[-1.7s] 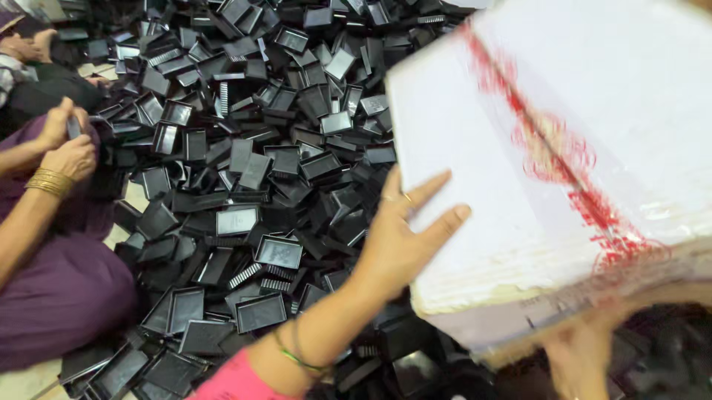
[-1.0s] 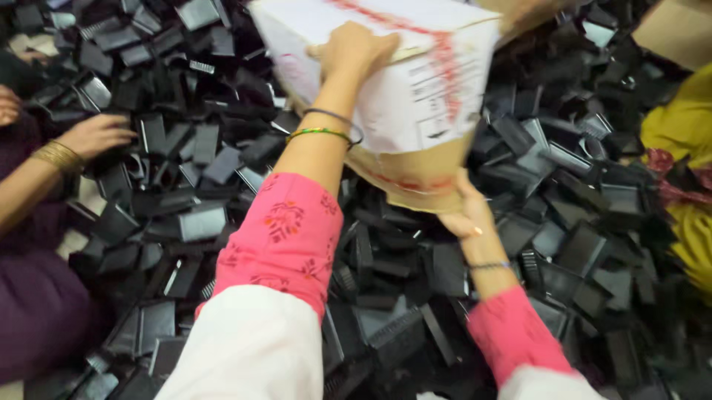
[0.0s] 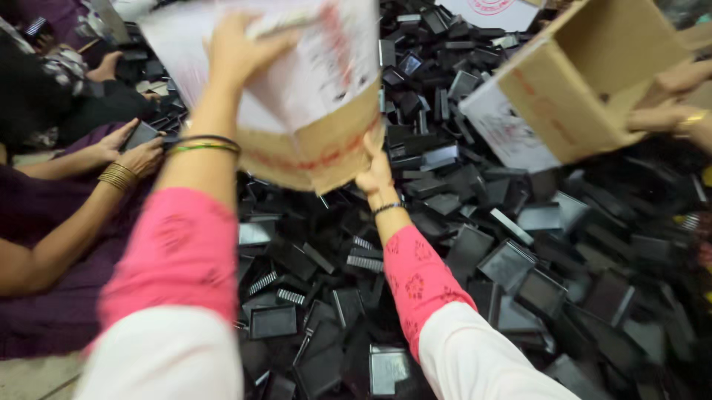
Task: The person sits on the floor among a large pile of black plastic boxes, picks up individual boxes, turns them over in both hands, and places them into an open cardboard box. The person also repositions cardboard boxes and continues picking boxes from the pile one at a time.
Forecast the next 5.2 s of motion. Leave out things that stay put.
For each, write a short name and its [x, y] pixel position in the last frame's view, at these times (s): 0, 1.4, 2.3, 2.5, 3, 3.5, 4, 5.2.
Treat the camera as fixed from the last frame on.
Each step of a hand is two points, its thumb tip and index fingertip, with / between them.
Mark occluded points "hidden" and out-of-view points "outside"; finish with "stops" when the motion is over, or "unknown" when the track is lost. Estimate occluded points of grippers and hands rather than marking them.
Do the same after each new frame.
white and brown cardboard box with red tape: [278, 89] [415, 119] [318, 157] [361, 176] [373, 194] [368, 242] stops

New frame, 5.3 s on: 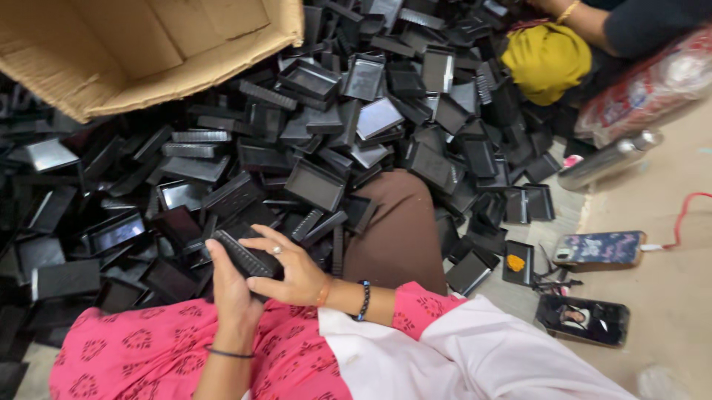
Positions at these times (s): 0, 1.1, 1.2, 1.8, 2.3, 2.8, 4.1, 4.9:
black plastic box: [247, 258] [138, 65] [127, 47] [127, 47] [127, 47] hidden hidden hidden
black plastic box: hidden hidden hidden hidden [207, 211] [254, 253] [216, 218] outside
black plastic box half: hidden hidden hidden hidden [331, 174] [287, 160] [222, 220] outside
left hand: [206, 244]/[233, 226] [170, 275]/[190, 268] [203, 279]/[211, 272] [289, 280]/[265, 253] [242, 223]/[232, 197] [231, 214]/[252, 212] [197, 211]/[192, 190] [117, 211]/[122, 203]
right hand: [260, 280]/[250, 239] [257, 210]/[255, 206] [263, 211]/[260, 208] [330, 165]/[327, 157] [319, 157]/[322, 141] [288, 165]/[291, 151] [233, 243]/[222, 209] [194, 144]/[203, 122]

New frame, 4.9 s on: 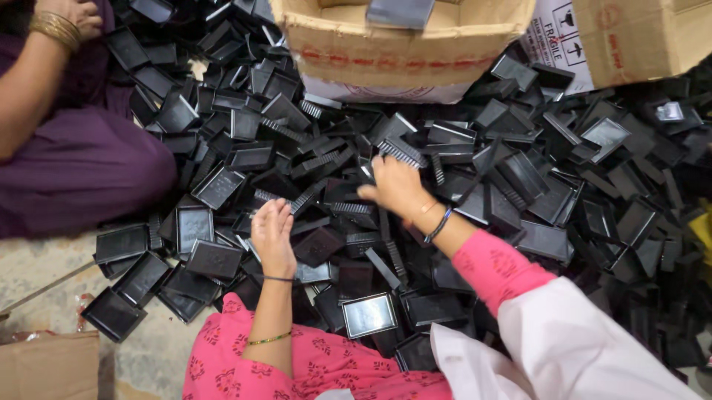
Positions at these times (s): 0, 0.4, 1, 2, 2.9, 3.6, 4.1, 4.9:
black plastic box: hidden [348, 243] [312, 239] [326, 228] hidden hidden hidden hidden
black plastic box half: hidden hidden [341, 168] [326, 228] hidden hidden hidden hidden
black plastic box: hidden hidden hidden hidden [361, 200] [299, 231] [343, 220] [326, 233]
black plastic box half: hidden hidden hidden hidden hidden [331, 186] [347, 215] [326, 233]
left hand: [272, 207]/[274, 198] [321, 223]/[329, 197] [292, 200]/[311, 203] [326, 218]/[313, 193] [334, 215]/[318, 192] [267, 199]/[289, 199] [329, 214]/[335, 216] [328, 222]/[316, 200]
right hand: [366, 180]/[382, 163] [360, 226]/[365, 216] [357, 169]/[353, 163] [332, 251]/[334, 219] [364, 207]/[369, 196] [336, 210]/[346, 174] [358, 228]/[367, 198] [333, 259]/[337, 223]

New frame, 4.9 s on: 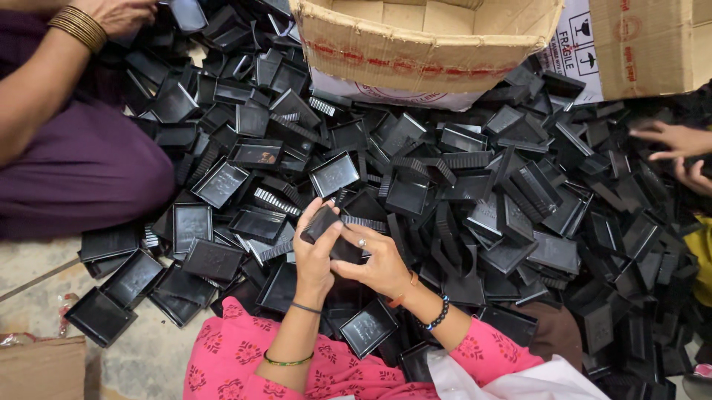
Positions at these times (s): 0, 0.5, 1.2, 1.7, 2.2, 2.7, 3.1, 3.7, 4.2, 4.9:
black plastic box: [332, 236] [386, 90] hidden hidden hidden hidden hidden hidden hidden hidden
black plastic box half: [332, 236] [386, 90] hidden hidden hidden hidden hidden hidden hidden hidden
black plastic box: hidden hidden [286, 225] [300, 234] [359, 226] [348, 232] [335, 235] [396, 82] hidden hidden
black plastic box: hidden hidden hidden hidden hidden hidden hidden hidden [390, 268] [303, 254]
black plastic box: hidden hidden hidden hidden hidden hidden hidden hidden [416, 122] [359, 134]
left hand: [334, 224]/[322, 200] [295, 207]/[297, 191] [286, 210]/[265, 192] [278, 207]/[280, 204] [352, 222]/[356, 216] [299, 213]/[328, 198] [331, 222]/[320, 197] [311, 213]/[316, 194] [385, 245]/[384, 222] [286, 222]/[301, 212]
right hand: [339, 263]/[344, 226] [399, 126]/[396, 128] [322, 167]/[328, 173] [334, 145]/[329, 129] [367, 242]/[377, 204] [344, 265]/[347, 225] [339, 267]/[341, 230] [415, 145]/[420, 130] [418, 258]/[423, 257] [356, 137]/[364, 116]

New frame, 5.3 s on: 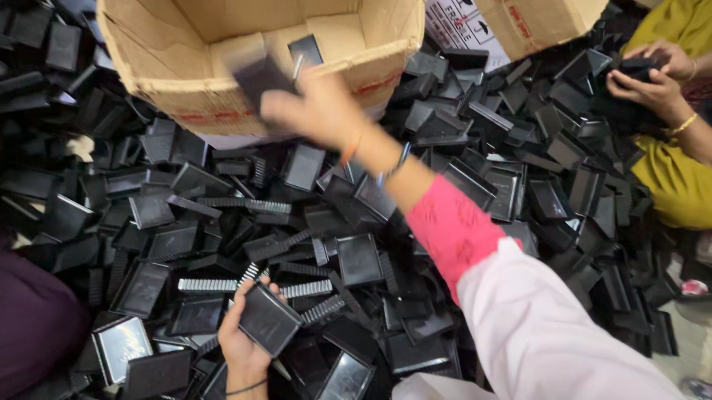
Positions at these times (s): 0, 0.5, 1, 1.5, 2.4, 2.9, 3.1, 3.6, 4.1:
black plastic box: [268, 319] [291, 322] [346, 385] [337, 377] hidden hidden hidden hidden hidden
black plastic box half: hidden [420, 192] [369, 336] [339, 376] hidden hidden hidden hidden hidden
black plastic box: hidden hidden hidden hidden hidden [389, 362] [373, 361] [357, 358] [353, 368]
left hand: [239, 297]/[252, 280] [271, 297]/[270, 290] [321, 334]/[337, 320] [262, 365]/[301, 321] [277, 347]/[285, 326] [342, 329]/[372, 313] [326, 354]/[336, 313] [289, 351]/[316, 304] [280, 353]/[312, 312]
right hand: [283, 115]/[295, 81] [423, 216]/[421, 196] [394, 316]/[383, 296] outside/[346, 359] [378, 268]/[385, 222] outside/[400, 379] outside/[383, 363] [369, 399]/[364, 346] outside/[355, 360]

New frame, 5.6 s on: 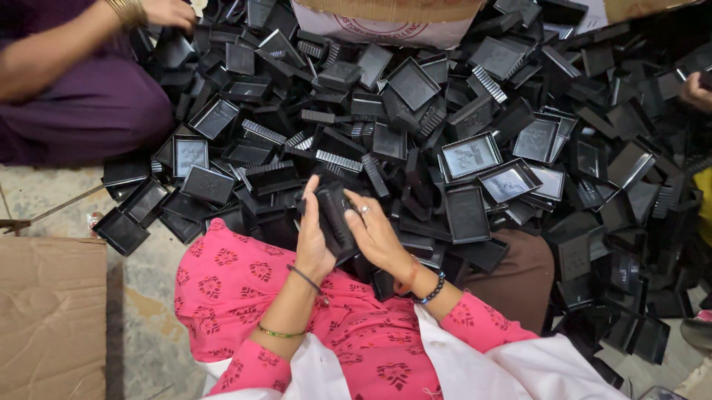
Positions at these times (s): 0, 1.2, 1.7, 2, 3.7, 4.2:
black plastic box: [337, 220] [332, 202] [336, 196] [333, 204] hidden outside
left hand: [307, 197]/[317, 177] [304, 171]/[322, 170] [296, 173]/[311, 153] [292, 177]/[317, 173] [246, 131]/[232, 125] [262, 148]/[265, 150]
right hand: [345, 218]/[347, 187] [332, 224]/[341, 189] [332, 215]/[335, 179] [336, 222]/[341, 189] unknown

